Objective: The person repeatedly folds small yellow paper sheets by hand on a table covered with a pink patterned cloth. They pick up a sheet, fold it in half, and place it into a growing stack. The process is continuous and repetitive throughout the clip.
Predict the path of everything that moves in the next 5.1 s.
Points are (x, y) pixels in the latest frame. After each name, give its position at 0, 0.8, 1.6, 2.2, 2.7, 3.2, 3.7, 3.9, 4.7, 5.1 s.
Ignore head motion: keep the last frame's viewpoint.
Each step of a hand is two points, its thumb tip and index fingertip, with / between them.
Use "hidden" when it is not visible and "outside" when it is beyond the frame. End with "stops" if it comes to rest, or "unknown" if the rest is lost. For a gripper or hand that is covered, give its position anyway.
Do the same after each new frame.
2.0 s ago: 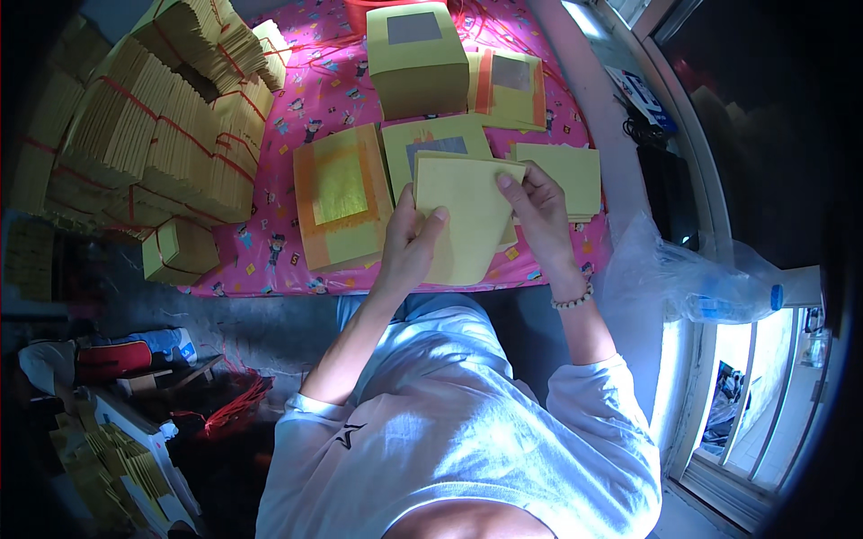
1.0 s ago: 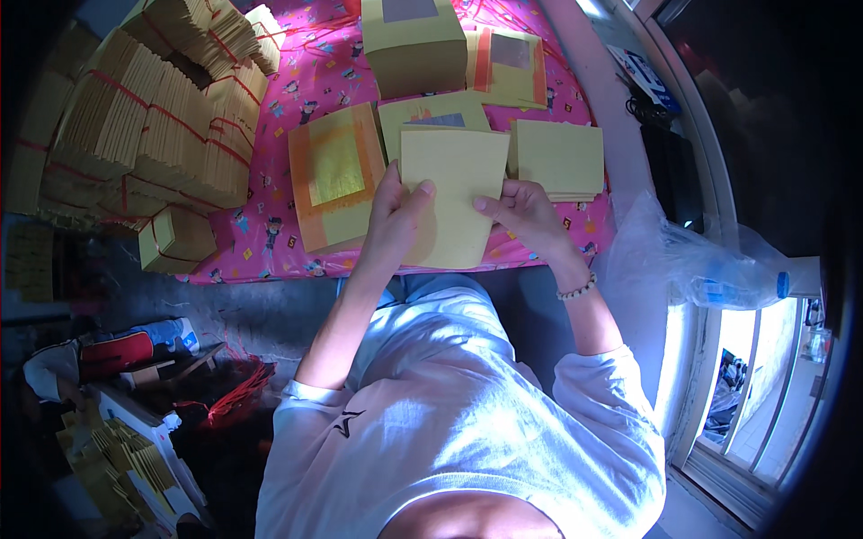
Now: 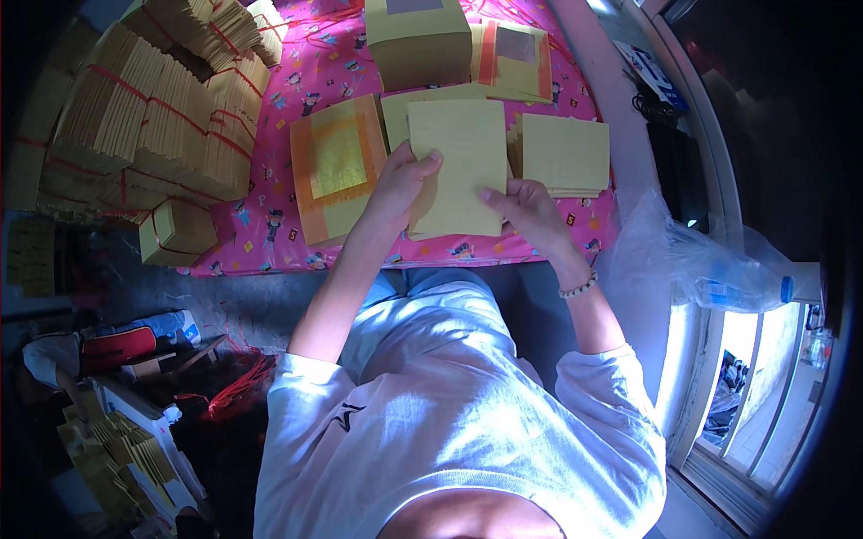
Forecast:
yellow joss paper sheets: (457, 167) (476, 191) (580, 162) (567, 154) (565, 159) (570, 152) (558, 143) stops
yellow joss paper sheets: (429, 96) (429, 96) (429, 96) (429, 96) (429, 96) (429, 96) (429, 96) (429, 96) (438, 150) (437, 149)
left hand: (441, 151)/(446, 140) (449, 179)/(447, 148) (527, 159)/(525, 143) (535, 139)/(529, 121) (526, 144)/(525, 125) (540, 137)/(542, 116) (456, 222)/(450, 196) (443, 238)/(435, 211) (439, 221)/(430, 220) (440, 222)/(430, 221)
right hand: (481, 195)/(475, 198) (515, 176)/(506, 178) (604, 181)/(598, 178) (592, 171)/(590, 172) (588, 178)/(596, 177) (596, 171)/(606, 163) (508, 218)/(510, 195) (488, 228)/(487, 207) (487, 215)/(485, 208) (486, 215)/(484, 208)

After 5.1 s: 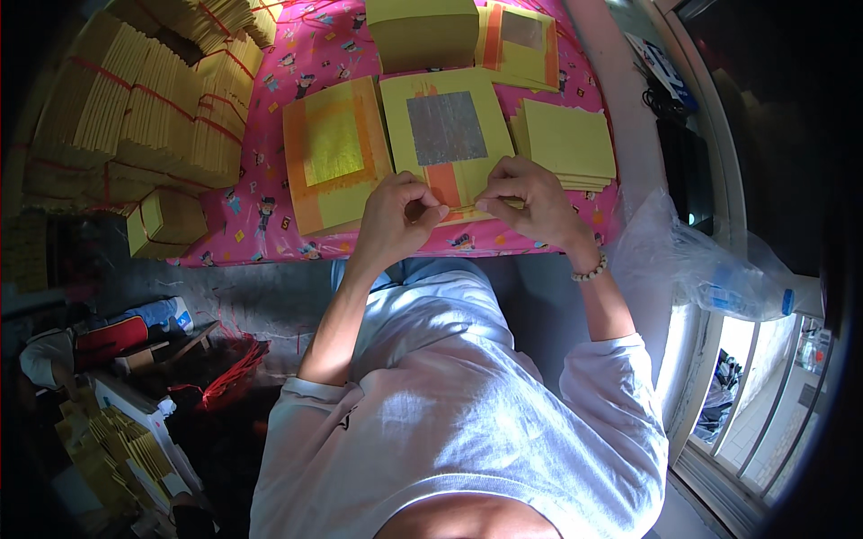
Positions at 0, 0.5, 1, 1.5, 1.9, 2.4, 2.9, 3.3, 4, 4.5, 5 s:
yellow joss paper sheets: (448, 141) (446, 134) (484, 130) (468, 147) (476, 145) (482, 143) (483, 147) (493, 146) (501, 158) (473, 138) (471, 139)
left hand: (440, 212)/(430, 211) (446, 187)/(446, 170) (446, 177)/(441, 144) (440, 164)/(425, 121) (448, 161)/(443, 124) (463, 128)/(466, 109) (466, 128)/(475, 128) (479, 151)/(468, 108) (482, 170)/(461, 134) (464, 118)/(465, 107) (468, 120)/(464, 112)
right hand: (489, 207)/(487, 199) (489, 180)/(499, 145) (472, 198)/(484, 128) (462, 191)/(467, 136) (475, 158)/(480, 128) (495, 123)/(488, 113) (501, 123)/(492, 115) (497, 155)/(502, 126) (490, 179)/(502, 143) (483, 133)/(477, 125) (483, 130)/(476, 120)

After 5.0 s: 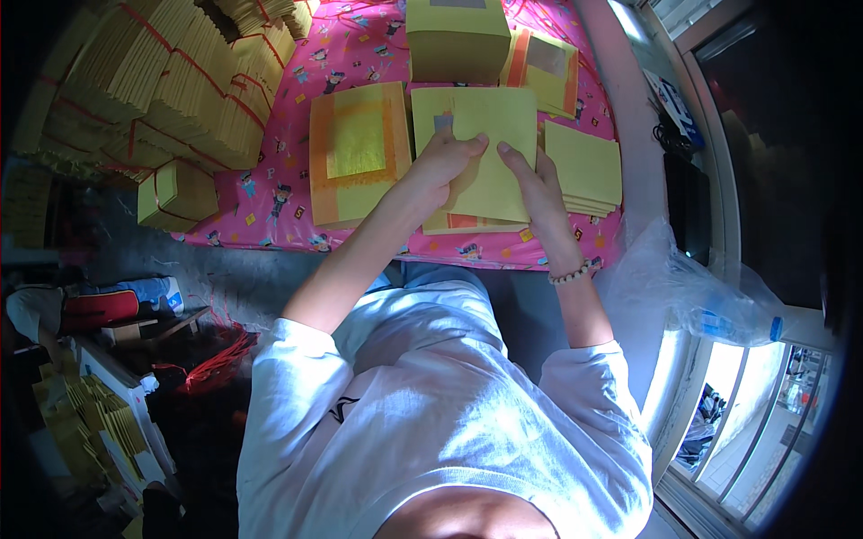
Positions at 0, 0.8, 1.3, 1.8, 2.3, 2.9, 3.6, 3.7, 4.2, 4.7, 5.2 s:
yellow joss paper sheets: (491, 154) (503, 155) (493, 166) (478, 183) (446, 182) (445, 166) (429, 150) (433, 152) (471, 183) (509, 208) (601, 157)
left hand: (491, 134)/(487, 127) (488, 161)/(474, 119) (480, 165)/(471, 137) (461, 174)/(454, 148) (434, 170)/(429, 141) (433, 153)/(426, 128) (418, 140)/(408, 121) (422, 145)/(411, 123) (453, 172)/(447, 141) (481, 192)/(480, 156) (565, 130)/(552, 103)
right hand: (505, 145)/(498, 136) (508, 181)/(506, 157) (516, 162)/(513, 145) (516, 148)/(510, 150) (473, 177)/(464, 172) (462, 192)/(457, 188) (469, 200)/(464, 193) (474, 193)/(468, 189) (505, 162)/(499, 170) (539, 183)/(535, 187) (626, 177)/(621, 175)

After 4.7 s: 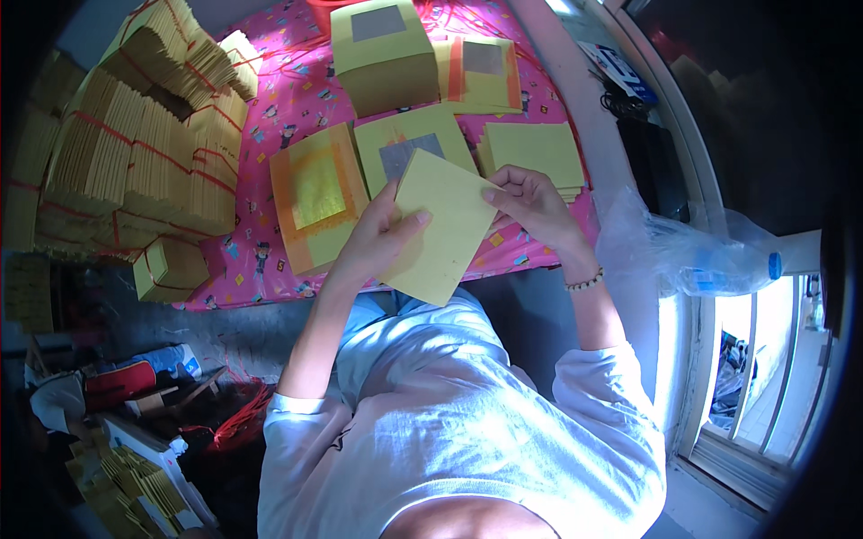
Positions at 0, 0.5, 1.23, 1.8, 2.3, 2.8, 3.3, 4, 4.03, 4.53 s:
yellow joss paper sheets: (441, 226) (536, 146) (534, 167) (537, 166) (530, 159) stops
yellow joss paper sheets: (409, 146) (409, 146) (409, 146) (409, 146) (409, 146) (409, 146) (409, 146) (418, 182) stops
left hand: (431, 213)/(425, 177) (506, 129)/(490, 105) (505, 151)/(500, 130) (504, 157)/(501, 134) (499, 160)/(504, 141) (422, 254)/(416, 229) (416, 255)/(412, 232) (418, 242)/(407, 241) (418, 242)/(407, 241) (420, 246)/(410, 234)
right hand: (487, 189)/(486, 193) (582, 156)/(577, 155) (569, 176)/(571, 174) (513, 195)/(529, 172) (513, 193)/(528, 170) (523, 179)/(529, 166) (474, 240)/(471, 218) (471, 226)/(469, 219) stops

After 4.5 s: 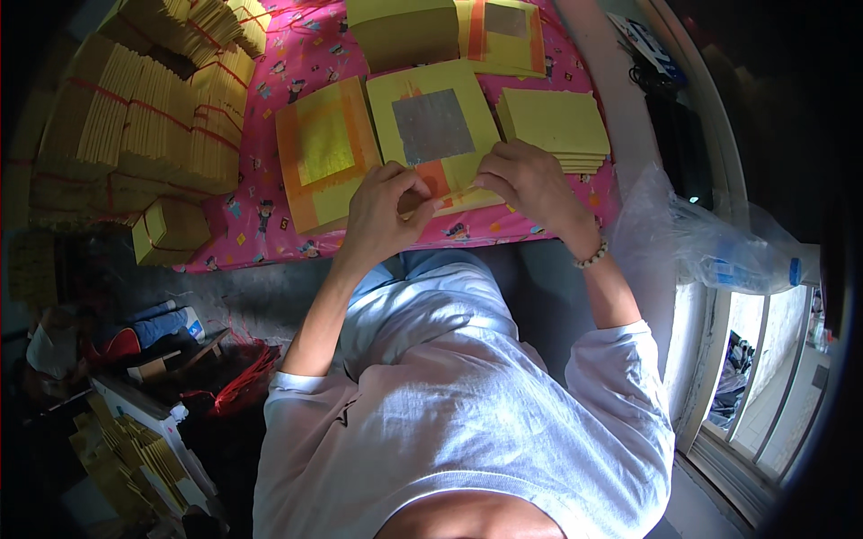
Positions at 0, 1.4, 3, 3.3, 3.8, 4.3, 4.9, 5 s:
yellow joss paper sheets: (434, 136) (438, 135) (450, 131) (448, 134) (442, 142) (428, 151) (416, 147) (415, 146)
left hand: (433, 206)/(423, 193) (407, 158)/(394, 128) (424, 118)/(423, 103) (414, 141)/(410, 115) (400, 157)/(387, 139) (383, 168)/(369, 147) (385, 140)/(389, 119) (385, 138)/(391, 120)
right hand: (488, 184)/(488, 174) (433, 186)/(436, 128) (460, 122)/(462, 101) (459, 135)/(458, 105) (443, 148)/(445, 119) (426, 157)/(426, 138) (412, 124)/(406, 118) (412, 121)/(406, 116)

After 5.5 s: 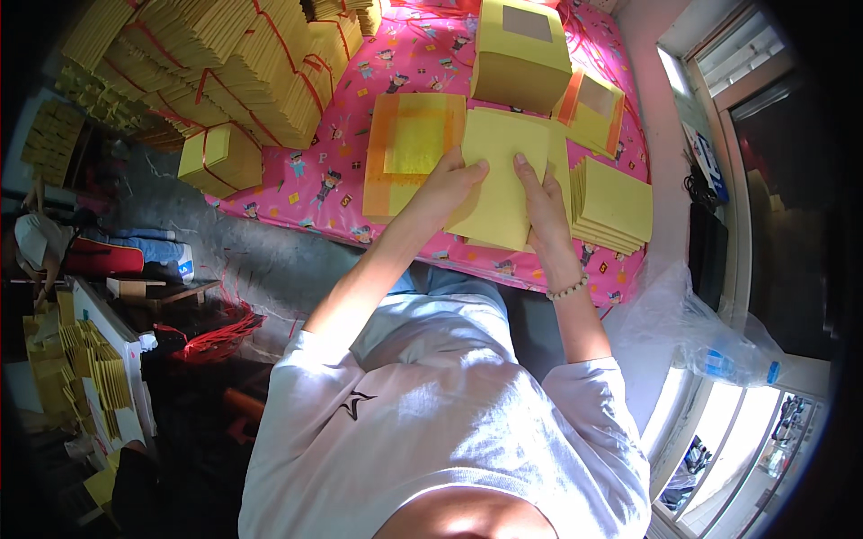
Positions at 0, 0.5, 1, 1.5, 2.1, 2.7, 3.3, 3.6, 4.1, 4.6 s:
yellow joss paper sheets: (499, 178) (504, 189) (496, 195) (496, 210) (498, 200) (506, 179) (512, 174) (511, 168) (514, 185) (519, 183)
left hand: (488, 160)/(494, 149) (482, 177)/(477, 157) (470, 186)/(467, 171) (475, 195)/(475, 175) (485, 181)/(488, 158) (499, 159)/(504, 155) (498, 153)/(500, 139) (497, 154)/(494, 139) (500, 167)/(499, 149) (507, 164)/(507, 147)
right hand: (520, 156)/(508, 152) (520, 179)/(514, 168) (527, 179)/(522, 165) (550, 178)/(541, 180) (525, 200)/(513, 200) (527, 189)/(517, 197) (526, 217)/(514, 216) (534, 219)/(522, 213) (543, 222)/(537, 217) (540, 239)/(539, 228)

